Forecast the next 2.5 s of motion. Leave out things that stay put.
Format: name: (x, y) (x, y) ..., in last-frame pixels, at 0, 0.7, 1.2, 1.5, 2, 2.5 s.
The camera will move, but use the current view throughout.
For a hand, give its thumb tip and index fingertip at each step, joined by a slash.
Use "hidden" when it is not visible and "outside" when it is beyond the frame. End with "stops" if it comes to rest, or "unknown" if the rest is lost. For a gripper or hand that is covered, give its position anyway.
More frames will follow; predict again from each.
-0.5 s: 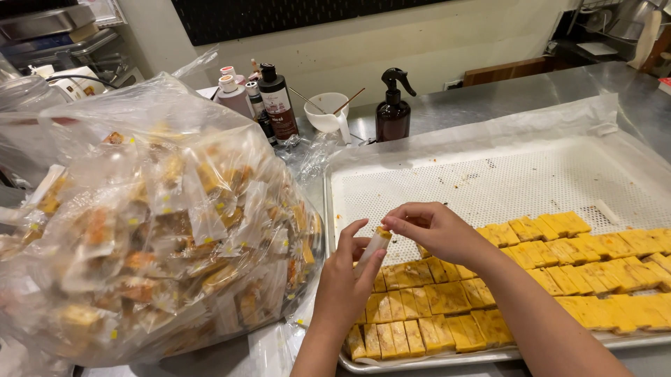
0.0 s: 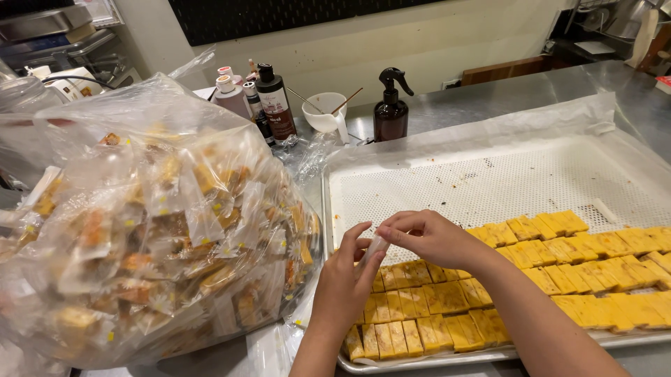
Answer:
small translucent wrapper pouch: (373, 250) (370, 247) (367, 243) (365, 246) outside hidden
left hand: (381, 255)/(373, 227) (374, 250)/(367, 224) (374, 247)/(359, 219) (378, 248)/(380, 227) outside (71, 141)/(94, 154)
right hand: (379, 232)/(375, 252) (393, 221)/(395, 227) (393, 224)/(392, 229) (389, 230)/(385, 208) (389, 231)/(384, 217) (386, 235)/(382, 225)

